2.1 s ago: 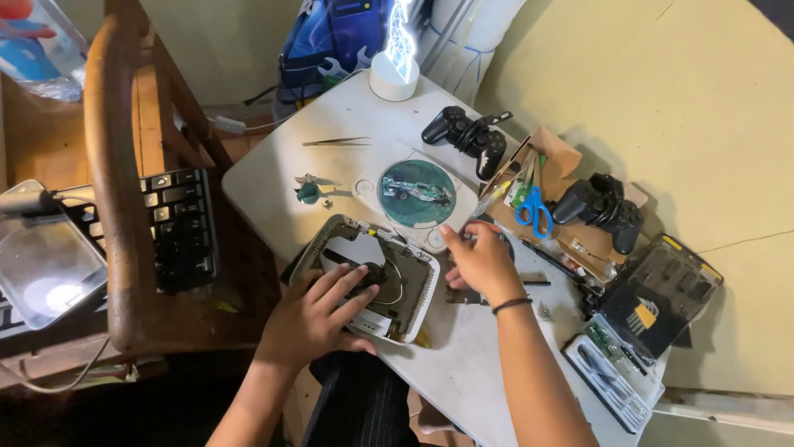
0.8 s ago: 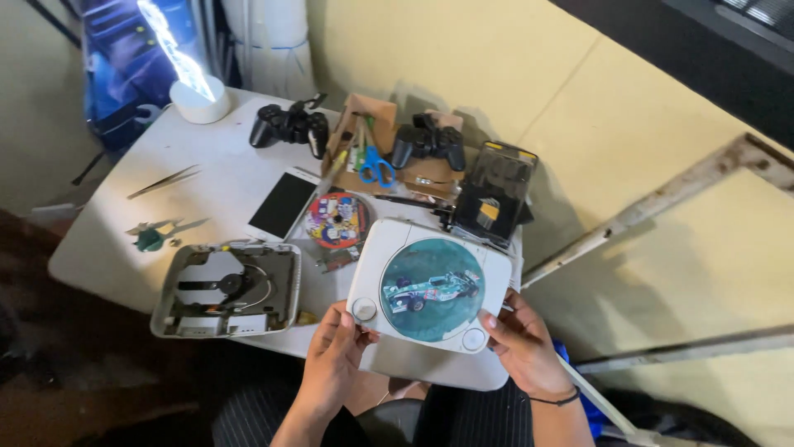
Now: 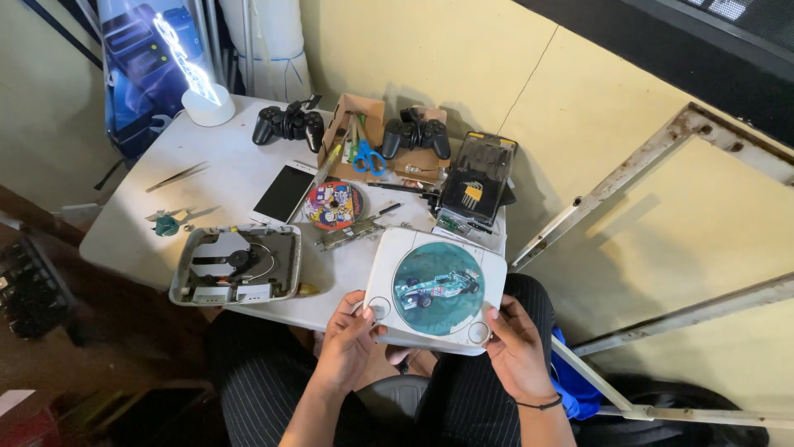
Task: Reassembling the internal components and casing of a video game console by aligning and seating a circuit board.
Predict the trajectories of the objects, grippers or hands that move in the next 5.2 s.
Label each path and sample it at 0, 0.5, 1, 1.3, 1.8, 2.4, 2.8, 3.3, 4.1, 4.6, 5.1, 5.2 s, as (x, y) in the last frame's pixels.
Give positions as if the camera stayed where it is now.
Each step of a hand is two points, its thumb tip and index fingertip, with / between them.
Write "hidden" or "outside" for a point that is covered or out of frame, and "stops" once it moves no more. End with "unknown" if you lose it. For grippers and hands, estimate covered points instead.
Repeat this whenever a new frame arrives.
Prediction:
white console top cover with race car sticker: (435, 287) (458, 282) (398, 296) (387, 301) (396, 297) (397, 284) (397, 285) (394, 282) (399, 289) stops
small clear plastic piece: hidden hidden hidden hidden hidden hidden hidden hidden hidden (412, 271) (447, 332) (448, 336)
left hand: (369, 311)/(367, 298) (381, 309)/(384, 296) (348, 316)/(352, 293) (327, 300)/(341, 283) (357, 295)/(338, 277) (356, 316)/(350, 278) (351, 313)/(349, 282) (350, 309)/(349, 290) (358, 244)/(361, 242) (408, 276)/(410, 267) (433, 327)/(440, 329) (437, 331)/(441, 334)
right hand: (494, 311)/(487, 299) (478, 328)/(511, 293) (383, 382)/(395, 346) (457, 313)/(453, 291) (452, 320)/(456, 302) (452, 318)/(461, 301) (464, 315)/(463, 301) (450, 313)/(457, 299) (457, 307)/(458, 297) (468, 307)/(465, 300) (448, 346)/(447, 329) (450, 349)/(449, 334)

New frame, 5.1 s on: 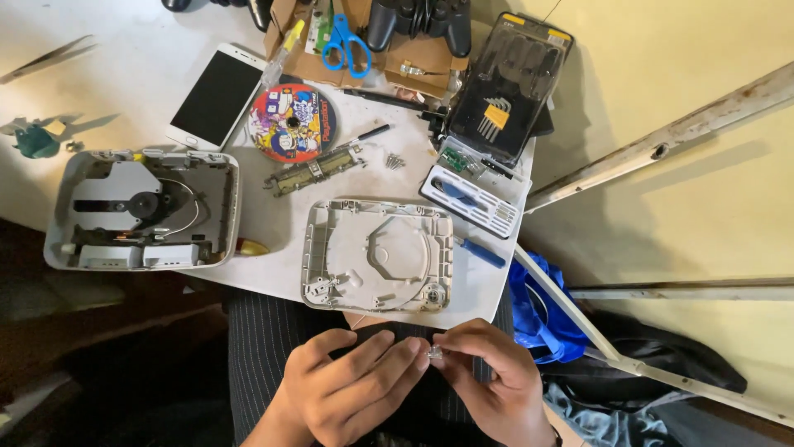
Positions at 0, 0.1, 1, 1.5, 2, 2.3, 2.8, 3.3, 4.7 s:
small clear plastic piece: (434, 354) (435, 358) (437, 354) (447, 378) (445, 336) (446, 310) (429, 300) stops
left hand: (413, 359)/(423, 361) (419, 363)/(425, 368) (430, 361)/(421, 352) (417, 383)/(430, 373) (427, 345)/(416, 321) (399, 319)/(395, 304) (387, 309)/(391, 309) (381, 310)/(388, 308) (407, 306)/(399, 306)
right hand: (433, 360)/(434, 339) (436, 363)/(437, 346) (446, 375)/(448, 366) (451, 380)/(449, 362) (457, 346)/(455, 331) (456, 317)/(457, 304) (435, 311)/(434, 301) stops

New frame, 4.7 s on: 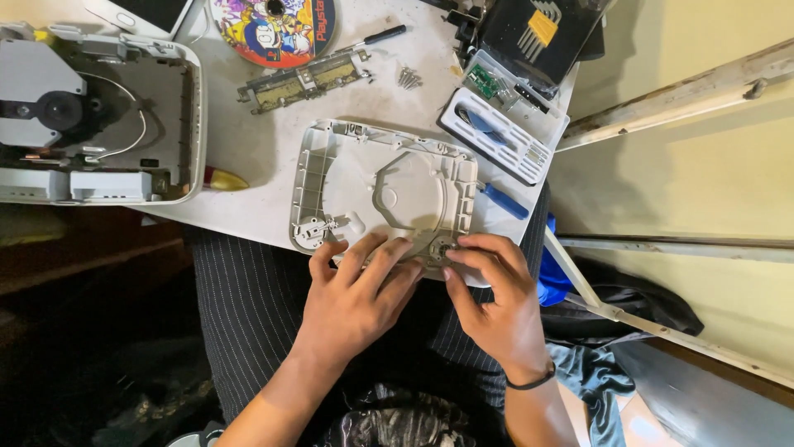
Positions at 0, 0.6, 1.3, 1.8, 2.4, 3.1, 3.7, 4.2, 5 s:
right hand: (449, 269)/(449, 256) (446, 272)/(449, 251) (453, 267)/(451, 255) (452, 267)/(451, 257) (448, 262)/(451, 254) (451, 273)/(454, 253) (458, 266)/(452, 256) (464, 259)/(456, 248) (459, 264)/(451, 253)

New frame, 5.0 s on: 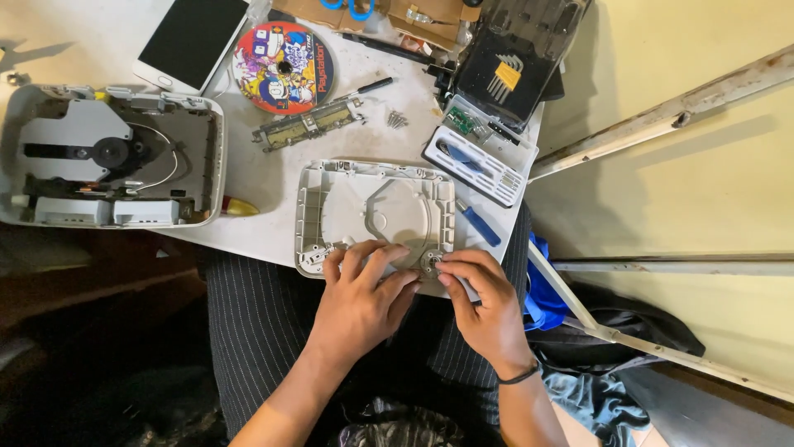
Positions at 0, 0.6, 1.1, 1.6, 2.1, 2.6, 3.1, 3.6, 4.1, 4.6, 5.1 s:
left hand: (415, 279)/(408, 274) (417, 280)/(409, 276) (419, 282)/(412, 273) (423, 283)/(416, 266) (397, 304)/(389, 287) (388, 308)/(379, 292) (384, 308)/(378, 291) (387, 308)/(384, 293) (330, 259)/(335, 241) (310, 263)/(309, 247) (292, 257)/(288, 243)
right hand: (445, 276)/(438, 267) (442, 278)/(438, 268) (441, 279)/(440, 266) (444, 281)/(442, 263) (438, 281)/(437, 260) (435, 286)/(435, 274) (437, 290)/(438, 280) (443, 287)/(442, 273) (420, 116)/(416, 104) (360, 112)/(354, 89) (372, 92)/(366, 80)

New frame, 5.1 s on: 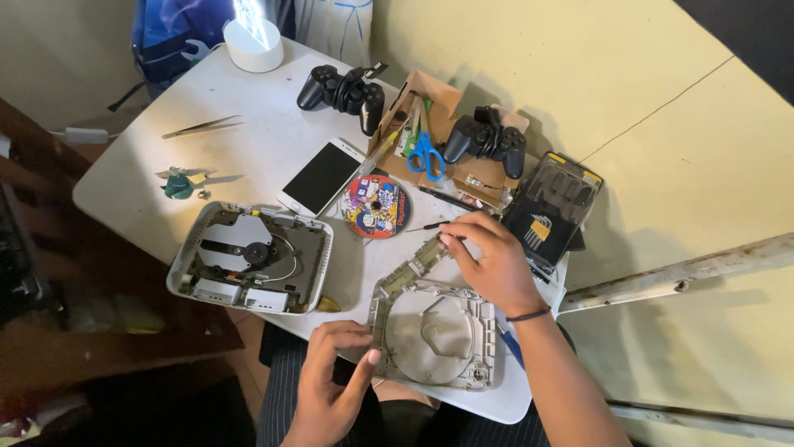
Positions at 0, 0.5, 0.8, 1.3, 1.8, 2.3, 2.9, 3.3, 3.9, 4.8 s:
long narrow olive circuit board: (414, 266) (457, 397) (455, 399) (437, 381) (432, 383) (426, 380) stops
left hand: (374, 354)/(371, 342) (425, 408)/(425, 388) (417, 411)/(419, 373) (401, 380)/(400, 352) (397, 381)/(395, 355) (396, 375)/(393, 357) (399, 371)/(397, 355) (392, 394)/(390, 349) (379, 388)/(383, 356) (379, 383)/(383, 357)
right hand: (446, 239)/(442, 230) (493, 374)/(493, 356) (494, 395)/(500, 376) (475, 395)/(477, 379) (468, 395)/(468, 383) (465, 391)/(465, 386) (466, 390)/(465, 387) (465, 393)/(466, 386) (475, 392)/(478, 377) (467, 394)/(474, 383)

